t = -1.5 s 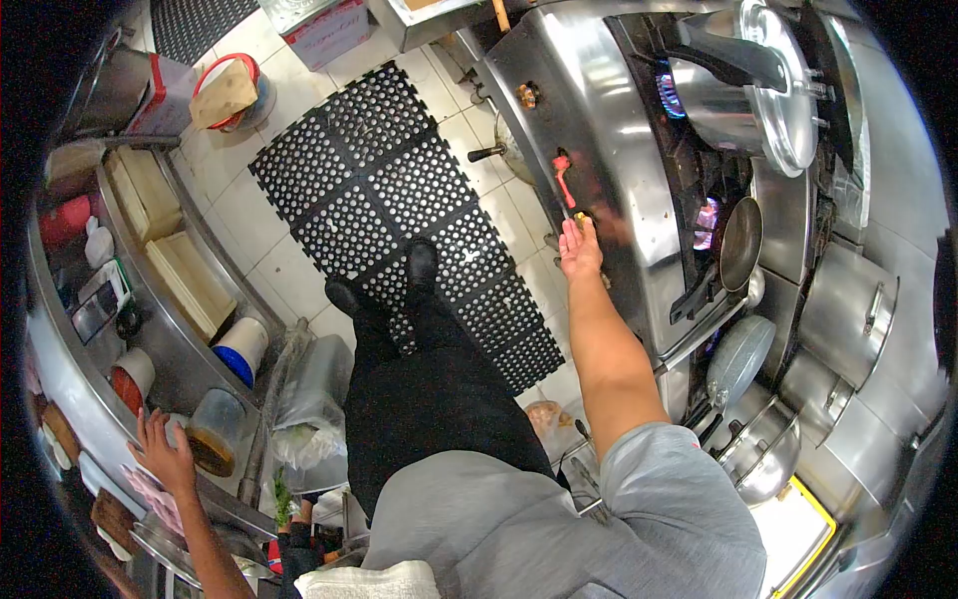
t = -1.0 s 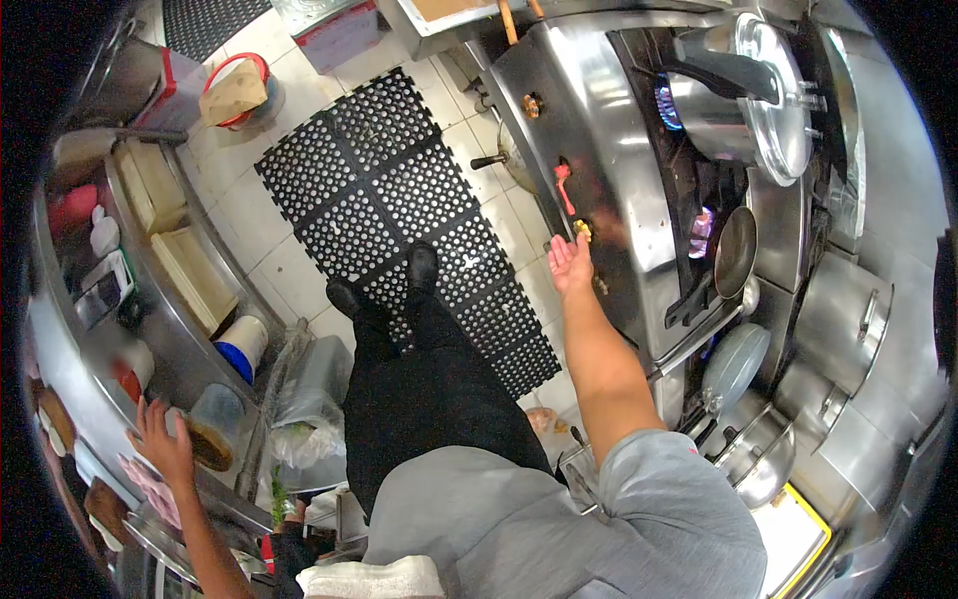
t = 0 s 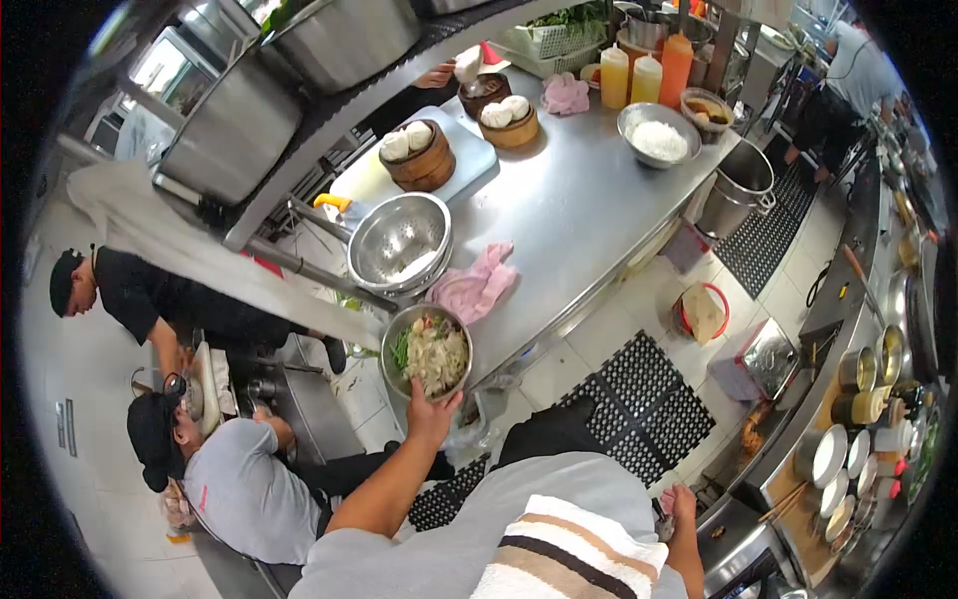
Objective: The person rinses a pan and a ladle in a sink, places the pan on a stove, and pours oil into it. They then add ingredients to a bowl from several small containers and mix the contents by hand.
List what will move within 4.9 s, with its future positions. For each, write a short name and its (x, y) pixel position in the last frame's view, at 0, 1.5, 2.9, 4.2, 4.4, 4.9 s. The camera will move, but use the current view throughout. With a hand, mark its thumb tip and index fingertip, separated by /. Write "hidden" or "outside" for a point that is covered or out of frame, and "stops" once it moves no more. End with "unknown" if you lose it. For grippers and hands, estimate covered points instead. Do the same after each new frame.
steel mixing bowl of chopped ingredients: (427, 352) (843, 352) hidden (876, 362) (877, 358) (876, 349)
long metal spoon: hidden (856, 504) (865, 465) (870, 453) (874, 434) (883, 382)
left hand: (411, 373)/(435, 367) (827, 317)/(821, 333) unknown
right hand: (676, 481)/(673, 481) (843, 523)/(848, 519) (865, 476)/(862, 471) (871, 488)/(869, 478) unknown

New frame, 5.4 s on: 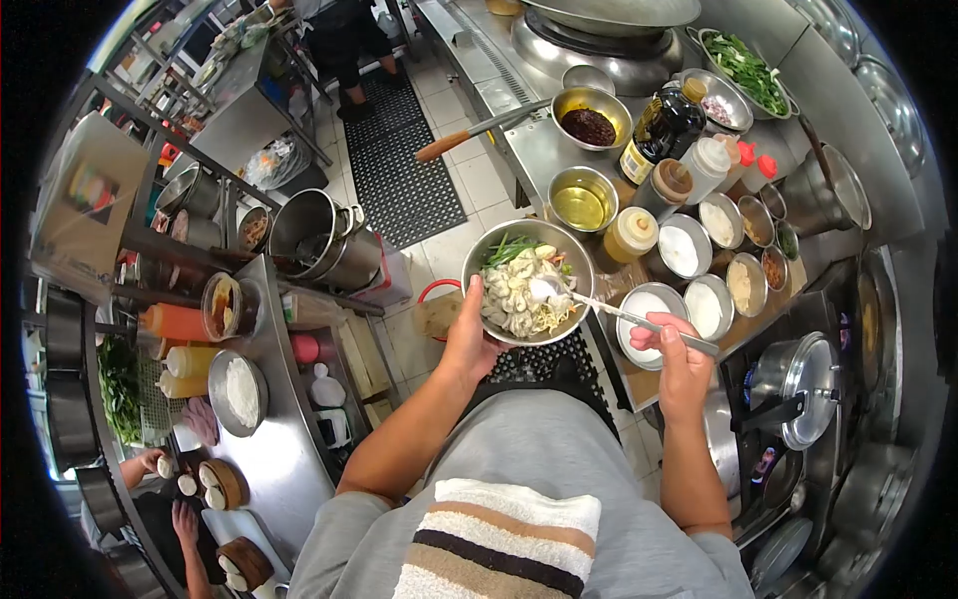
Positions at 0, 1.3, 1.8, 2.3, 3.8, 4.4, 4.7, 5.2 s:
steel mixing bowl of chopped ingredients: (528, 282) (556, 313) (561, 310) (566, 306) (552, 304) (542, 308) (548, 307) (559, 304)
long metal spoon: (617, 311) (726, 335) (731, 338) (728, 342) (778, 316) (767, 317) (769, 322) (763, 316)
left hand: (477, 274)/(508, 276) (513, 298)/(537, 296) unknown
right hand: (670, 323)/(651, 312) (744, 341)/(731, 335) (755, 356)/(745, 346) (760, 357)/(746, 346) (793, 325)/(783, 319) (779, 319)/(769, 312) (784, 333)/(775, 325) (793, 340)/(782, 329)

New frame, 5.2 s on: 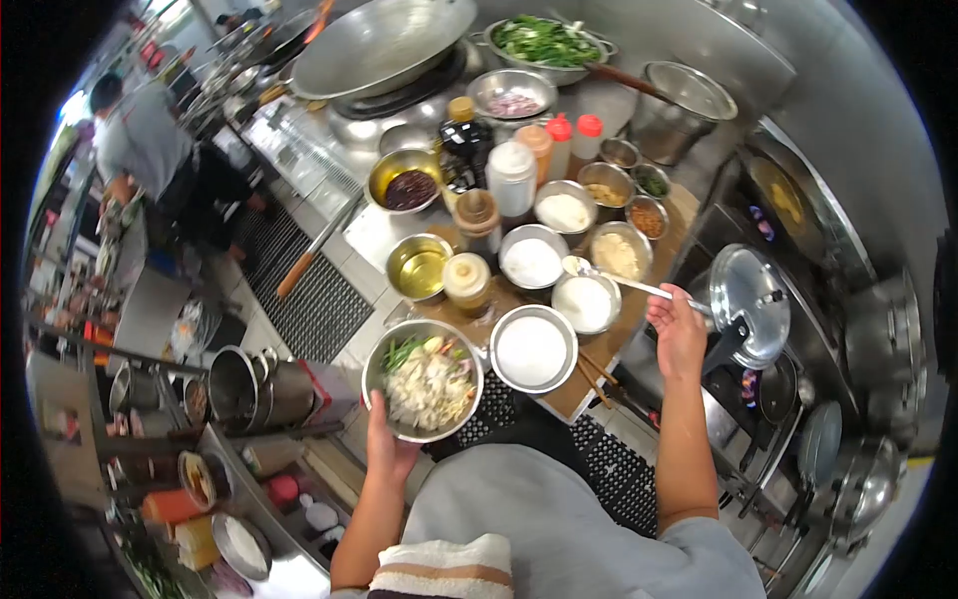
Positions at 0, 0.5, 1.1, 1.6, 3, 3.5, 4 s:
steel mixing bowl of chopped ingredients: (424, 380) (418, 380) (370, 406) (355, 424) (363, 596) outside outside
long metal spoon: (633, 285) (487, 361) (428, 399) (397, 463) hidden hidden hidden
left hand: (375, 388)/(405, 372) (375, 384)/(406, 373) (336, 407)/(369, 394) (323, 424)/(357, 410) outside/(362, 578) outside outside
right hand: (680, 289)/(663, 283) (529, 348)/(510, 348) (456, 398)/(446, 388) (426, 487)/(415, 475) (609, 285)/(618, 287) (409, 401)/(388, 359) outside

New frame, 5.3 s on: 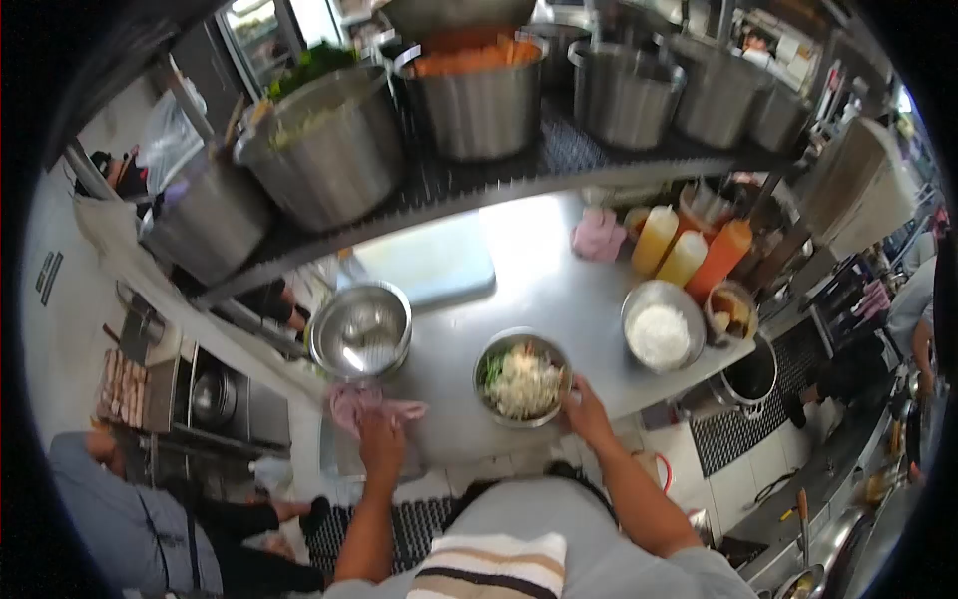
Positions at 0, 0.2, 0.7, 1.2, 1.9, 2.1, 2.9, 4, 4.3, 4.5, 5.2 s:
steel mixing bowl of chopped ingredients: (522, 377) (520, 379) (522, 380) (522, 381) (525, 376) (524, 378) (520, 376) (526, 380) (526, 379) (523, 378) (543, 379)
left hand: (397, 420)/(391, 409) (452, 405)/(446, 391) (498, 406)/(491, 386) (498, 401)/(493, 380) (495, 398)/(491, 370) (495, 397)/(489, 368) (493, 388)/(491, 374) (495, 400)/(489, 376) (489, 396)/(482, 374) (494, 399)/(483, 376) (445, 345)/(447, 338)
right hand: (559, 392)/(572, 371) (550, 384)/(569, 347) (511, 402)/(502, 353) (506, 402)/(497, 352) (521, 391)/(505, 349) (524, 375)/(517, 351) (531, 367)/(519, 341) (521, 389)/(504, 352) (521, 386)/(510, 360) (519, 395)/(499, 362) (539, 362)/(534, 347)

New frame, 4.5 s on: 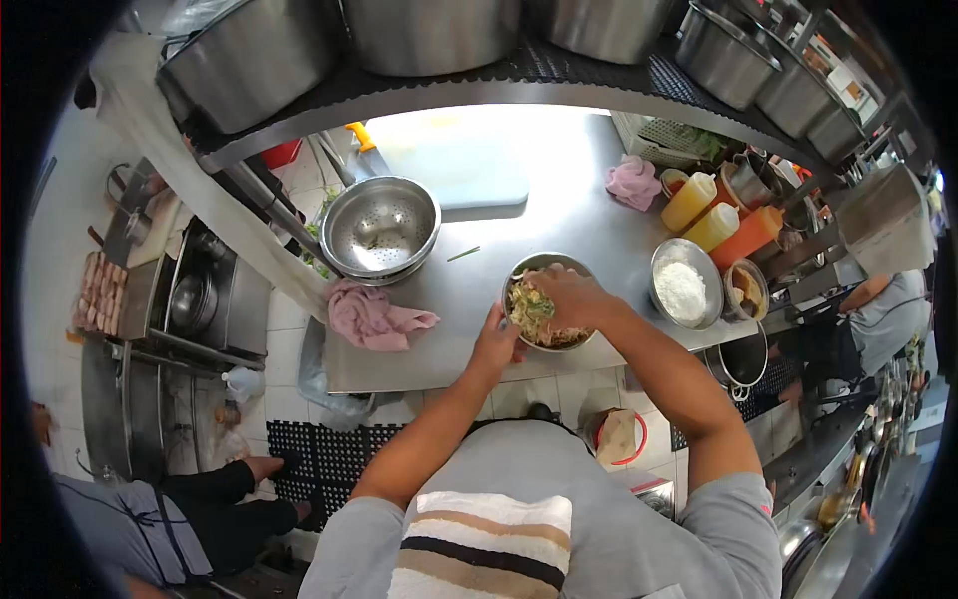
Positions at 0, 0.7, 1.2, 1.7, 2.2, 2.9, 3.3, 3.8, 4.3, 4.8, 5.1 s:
steel mixing bowl of chopped ingredients: (551, 302) (571, 308) (571, 308) (558, 306) (563, 301) (569, 306) (556, 302) stops
left hand: (520, 319)/(508, 294) (464, 258)/(467, 251) (552, 293)/(556, 286) (544, 325)/(536, 306) (544, 305)/(544, 288) (539, 308)/(536, 288) (536, 306)/(537, 288) (537, 312)/(536, 295) (538, 316)/(528, 300) (543, 320)/(516, 291) (547, 318)/(525, 287)
right hand: (546, 319)/(530, 281) (569, 289)/(564, 274) (566, 293)/(568, 281) (552, 311)/(549, 281) (551, 321)/(550, 277) (558, 311)/(556, 281) (563, 329)/(554, 271) (566, 291)/(565, 282) (559, 323)/(552, 272) (550, 299)/(547, 267) (552, 313)/(548, 289)

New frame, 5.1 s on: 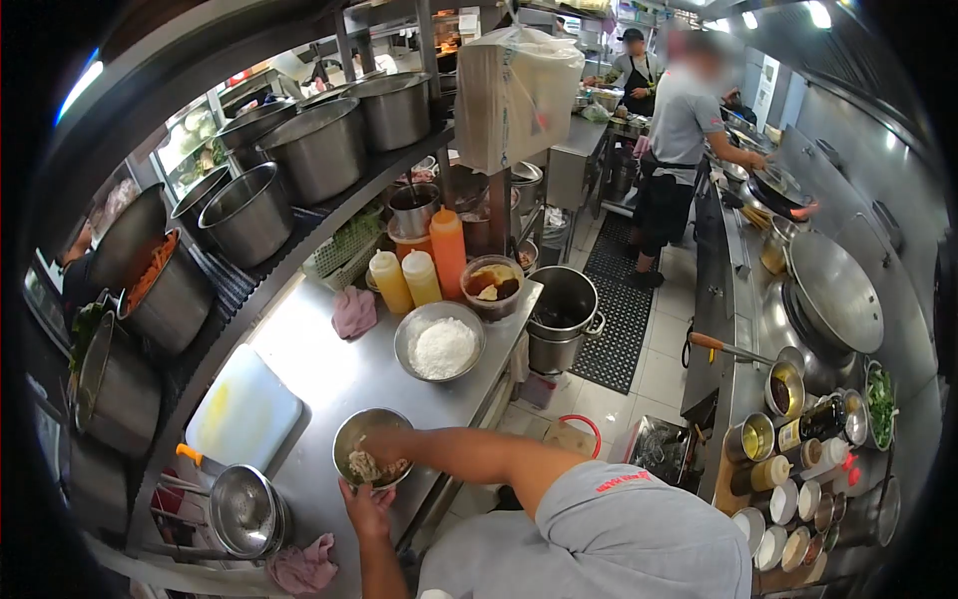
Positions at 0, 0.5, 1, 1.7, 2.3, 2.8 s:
right hand: (378, 464)/(361, 451) (375, 473)/(336, 449) (374, 464)/(343, 448) (381, 466)/(352, 445) (384, 460)/(349, 445) (359, 441)/(347, 435)

